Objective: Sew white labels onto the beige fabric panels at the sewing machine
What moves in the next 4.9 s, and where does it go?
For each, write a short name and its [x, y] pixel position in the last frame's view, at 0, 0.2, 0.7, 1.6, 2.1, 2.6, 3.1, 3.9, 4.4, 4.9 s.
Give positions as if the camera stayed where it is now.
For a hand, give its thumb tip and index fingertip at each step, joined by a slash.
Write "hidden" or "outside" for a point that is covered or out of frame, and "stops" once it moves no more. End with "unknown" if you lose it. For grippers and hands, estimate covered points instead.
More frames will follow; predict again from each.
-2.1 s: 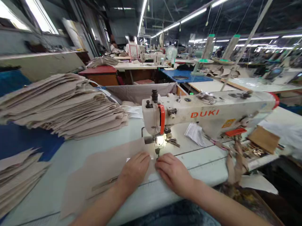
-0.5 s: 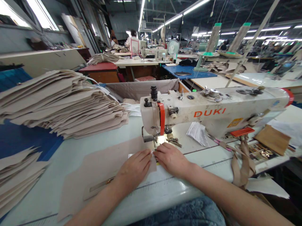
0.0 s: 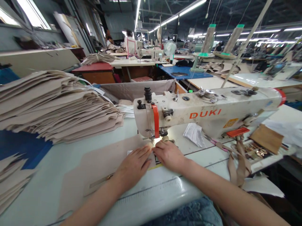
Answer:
beige fabric panel with zipper: [101, 167] [104, 165] [106, 160] [107, 159] [108, 156] [90, 181] [64, 216] [18, 74] outside outside
white label: [130, 153] [131, 150] [132, 147] [132, 147] [132, 142] [126, 164] [115, 200] hidden hidden hidden
left hand: [150, 159]/[152, 149] [150, 158]/[153, 149] [151, 154]/[154, 146] [151, 154]/[154, 146] [150, 150]/[152, 144] [139, 170]/[143, 155] outside/[81, 213] outside outside unknown
right hand: [154, 153]/[153, 154] [155, 152]/[155, 152] [155, 150]/[155, 150] [155, 151]/[156, 151] [155, 151]/[157, 152] [156, 154]/[154, 155] [155, 160]/[151, 161] [157, 159]/[150, 159] [155, 161]/[149, 161] [155, 160]/[151, 162]

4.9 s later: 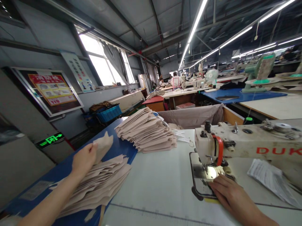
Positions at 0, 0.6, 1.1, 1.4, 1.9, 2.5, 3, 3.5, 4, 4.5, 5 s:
beige fabric panel with zipper: [129, 176] [165, 183] [172, 174] [175, 173] [172, 173] [174, 180] [164, 184] [164, 184] [165, 183] [166, 182] [167, 181]
white label: hidden hidden hidden hidden [284, 181] [276, 186] [200, 195] [196, 187] [202, 181] stops
right hand: [215, 188]/[209, 189] [221, 195]/[219, 199] [288, 188]/[281, 182] [285, 186]/[284, 190] [290, 190]/[282, 183] [275, 195]/[273, 197] [211, 200]/[206, 196] [200, 183]/[204, 189] [211, 186]/[205, 184] [212, 218]/[204, 202] [213, 220]/[204, 203]

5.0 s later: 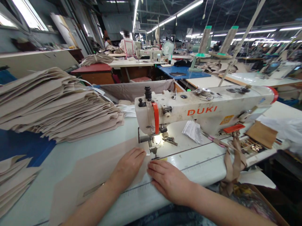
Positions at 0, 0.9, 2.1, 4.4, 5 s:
beige fabric panel with zipper: [97, 174] [97, 177] [109, 158] outside outside
white label: [147, 153] [148, 152] [153, 141] hidden hidden
beige fabric panel with zipper: [9, 163] [9, 163] [9, 163] [9, 163] outside
left hand: [140, 157]/[147, 156] [145, 161]/[149, 155] [150, 149]/[154, 145] outside outside
right hand: [151, 184]/[146, 174] [152, 157]/[151, 156] [155, 147]/[155, 148] [156, 156]/[152, 156] [156, 156]/[152, 156]

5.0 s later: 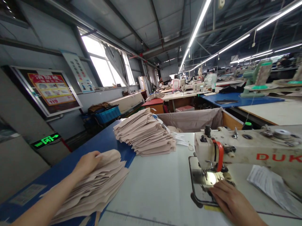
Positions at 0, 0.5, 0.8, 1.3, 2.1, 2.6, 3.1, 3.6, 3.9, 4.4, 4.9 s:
beige fabric panel with zipper: [97, 164] [132, 179] [157, 188] [162, 181] [171, 176] [165, 188] [165, 188] [164, 186] [165, 189] [163, 185] [164, 186]
white label: hidden hidden hidden hidden [284, 187] [206, 203] [200, 207] [207, 193] [206, 188] stops
right hand: [214, 194]/[208, 193] [213, 192]/[207, 194] [214, 191]/[209, 193] [227, 196]/[225, 198] [292, 194]/[289, 199] [212, 221]/[212, 225] [205, 198]/[211, 203] [205, 187]/[208, 193] [217, 208]/[209, 203] [215, 223]/[206, 212] [215, 224]/[207, 212]

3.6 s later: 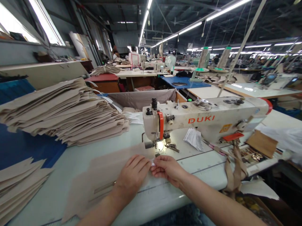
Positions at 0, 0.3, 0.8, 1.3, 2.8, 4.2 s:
beige fabric panel with zipper: [104, 176] [107, 177] [106, 174] [107, 174] [107, 174] [114, 161]
white label: [152, 163] [152, 159] [152, 159] [152, 158] [154, 157] [157, 146]
left hand: [147, 168]/[152, 165] [148, 160]/[152, 161] [147, 161]/[152, 162] [147, 160]/[153, 161] [149, 167]/[154, 159] [153, 156]/[157, 149]
right hand: [151, 159]/[154, 163] [159, 172]/[154, 170] [156, 184]/[151, 178] [157, 184]/[152, 178] [157, 163]/[155, 162] [158, 153]/[158, 154]

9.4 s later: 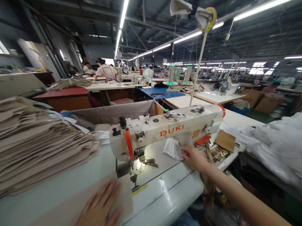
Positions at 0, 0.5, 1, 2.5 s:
beige fabric panel with zipper: hidden [78, 208] outside outside
white label: hidden [179, 151] [138, 195] [119, 201]
right hand: [183, 154]/[180, 151] [181, 154]/[181, 157] [144, 213]/[142, 217] [157, 169]/[143, 178]

